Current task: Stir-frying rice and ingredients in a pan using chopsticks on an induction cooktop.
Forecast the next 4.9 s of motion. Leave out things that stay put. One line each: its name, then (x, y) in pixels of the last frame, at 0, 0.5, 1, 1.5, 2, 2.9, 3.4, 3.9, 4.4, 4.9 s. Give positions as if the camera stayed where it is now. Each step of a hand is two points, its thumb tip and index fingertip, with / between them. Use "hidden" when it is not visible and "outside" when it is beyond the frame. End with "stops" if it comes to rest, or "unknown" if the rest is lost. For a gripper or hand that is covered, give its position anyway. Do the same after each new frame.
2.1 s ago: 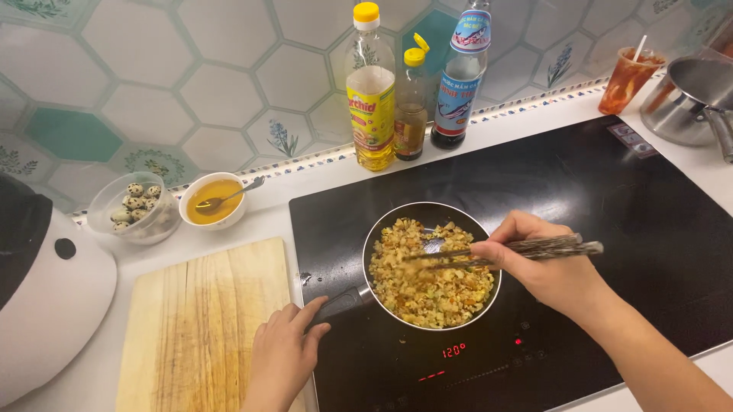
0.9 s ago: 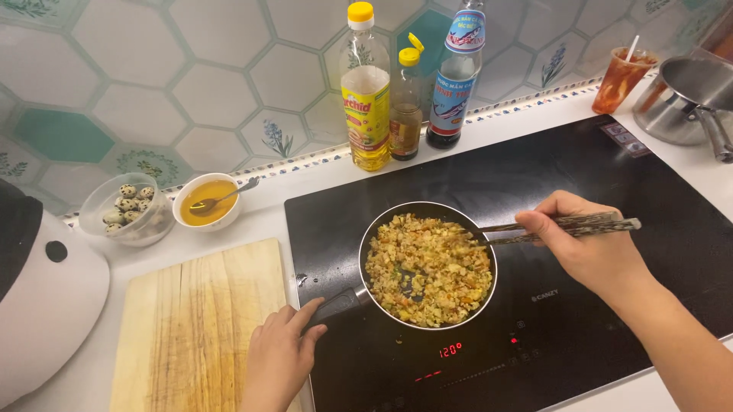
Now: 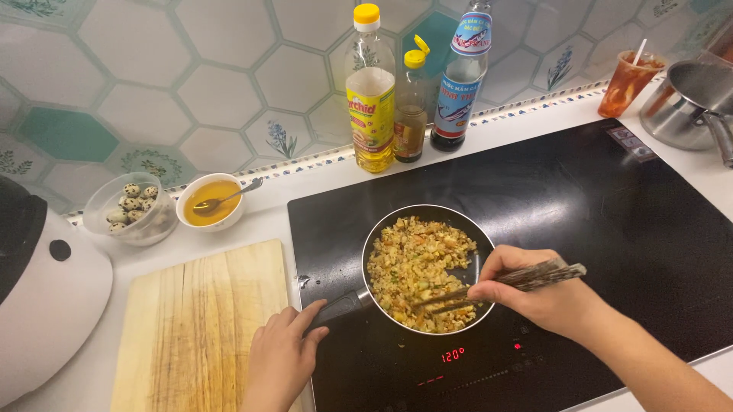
pair of dark patterned chopsticks: (502, 287) (512, 243) (502, 249) (494, 242) (495, 245) (507, 205) (512, 232) (514, 249) (531, 261) (491, 240)
right hand: (473, 295)/(483, 295) (492, 246)/(492, 246) (480, 252)/(480, 249) (474, 238)/(472, 239) (477, 244)/(475, 246) (480, 199)/(482, 205) (489, 224)/(500, 236) (492, 246)/(491, 248) (505, 251)/(506, 260) (471, 243)/(474, 244)

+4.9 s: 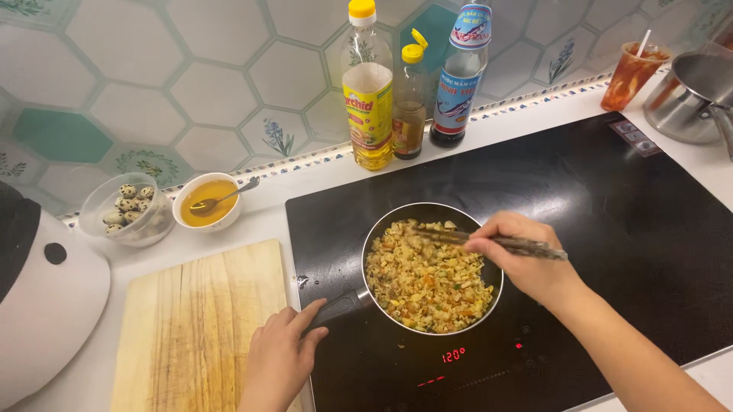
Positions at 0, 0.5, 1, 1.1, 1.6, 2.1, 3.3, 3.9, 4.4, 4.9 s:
pair of dark patterned chopsticks: (490, 241) (504, 240) (508, 265) (513, 257) (480, 282) (489, 224) (524, 269) (527, 258) (531, 229) (521, 276)
right hand: (469, 245)/(473, 246) (483, 230)/(486, 236) (484, 259)/(493, 267) (494, 245)/(499, 255) (458, 290)/(465, 290) (464, 213)/(467, 222) (500, 286)/(510, 283) (509, 268)/(511, 268) (511, 234)/(512, 232) (499, 284)/(505, 288)

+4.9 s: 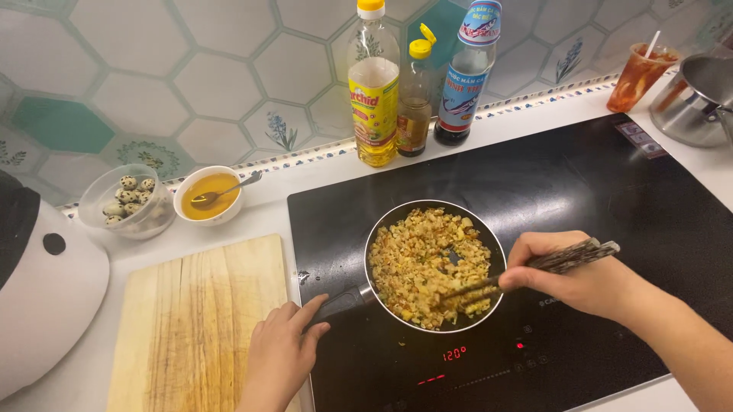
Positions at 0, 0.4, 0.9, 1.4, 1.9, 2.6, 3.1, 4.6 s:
pair of dark patterned chopsticks: (529, 274) (548, 252) (510, 269) (506, 243) (488, 239) (483, 262) (497, 245) (501, 234)
right hand: (507, 281)/(512, 285) (515, 243)/(518, 250) (489, 276)/(491, 278) (478, 237)/(483, 248) (468, 228)/(467, 239) (461, 265)/(462, 265) (475, 245)/(480, 250) (479, 234)/(482, 234)

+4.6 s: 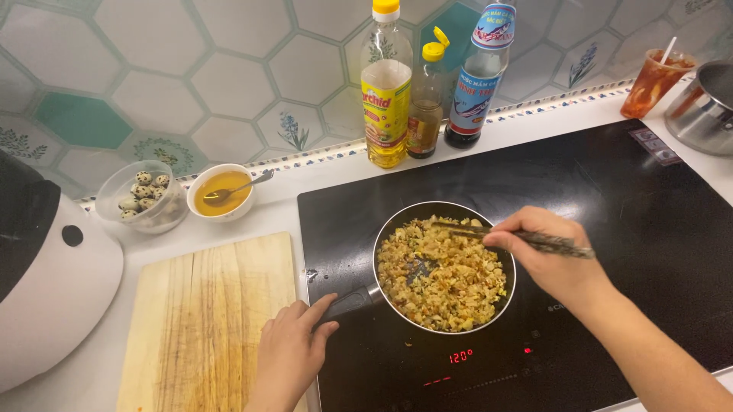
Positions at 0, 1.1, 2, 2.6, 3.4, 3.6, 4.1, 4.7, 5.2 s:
pair of dark patterned chopsticks: (513, 238) (527, 288) (541, 271) (567, 255) (517, 254) (546, 230) (522, 281) (546, 273) (523, 223)
left hand: (332, 324)/(331, 298) (333, 326)/(331, 298) (382, 331)/(393, 312) (436, 384)/(460, 371) (341, 319)/(335, 293) stops
right hand: (491, 237)/(494, 238) (503, 291)/(502, 296) (517, 270)/(516, 276) (543, 243)/(542, 247) (499, 251)/(496, 251) (523, 227)/(526, 227) (498, 287)/(498, 287) (523, 279)/(521, 280) (500, 214)/(500, 219)

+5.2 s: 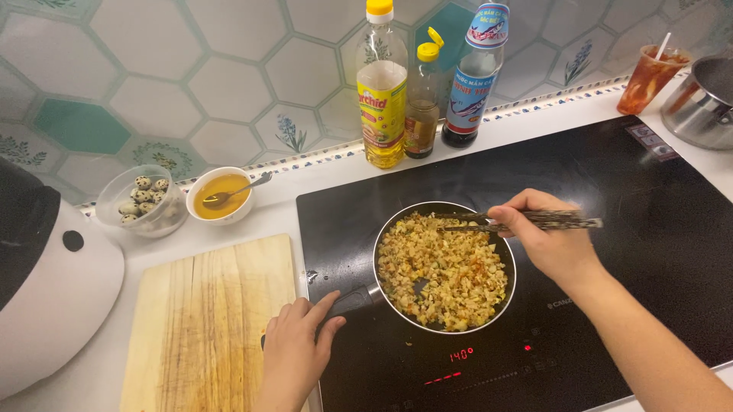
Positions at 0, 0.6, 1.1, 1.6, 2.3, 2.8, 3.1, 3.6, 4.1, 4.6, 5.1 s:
pair of dark patterned chopsticks: (519, 222) (502, 234) (521, 259) (545, 241) (558, 267) (526, 286) (542, 276) (546, 275) (519, 253) (498, 263) (510, 228)
right hand: (495, 213)/(496, 218) (482, 225)/(476, 230) (498, 253)/(497, 257) (515, 238)/(522, 241) (529, 246)/(543, 266) (500, 297)/(506, 299) (516, 290)/(523, 289) (523, 286)/(530, 286) (490, 261)/(495, 259) (475, 257)/(471, 260) (487, 216)/(487, 226)

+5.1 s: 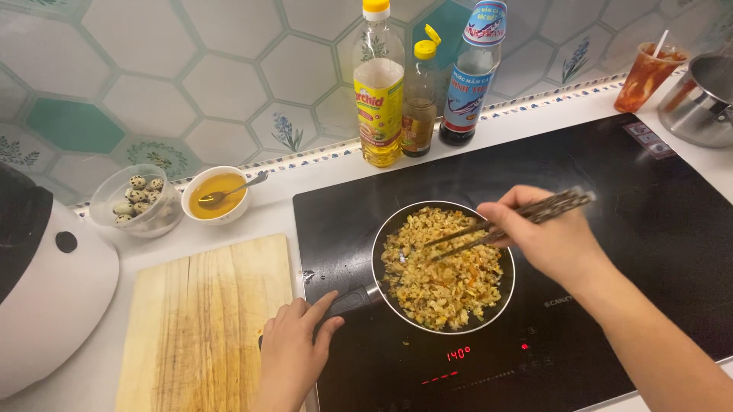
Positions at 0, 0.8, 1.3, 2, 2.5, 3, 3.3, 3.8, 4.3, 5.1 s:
pair of dark patterned chopsticks: (510, 223) (540, 223) (509, 275) (493, 274) (525, 261) (525, 228) (510, 253) (540, 230) (475, 268) (507, 271)
right hand: (486, 212)/(487, 221) (514, 221)/(519, 221) (487, 281)/(486, 282) (471, 280)/(472, 281) (498, 253)/(500, 263) (499, 225)/(501, 223) (487, 254)/(485, 257) (512, 227)/(513, 226) (458, 266)/(460, 271) (486, 272)/(482, 272)

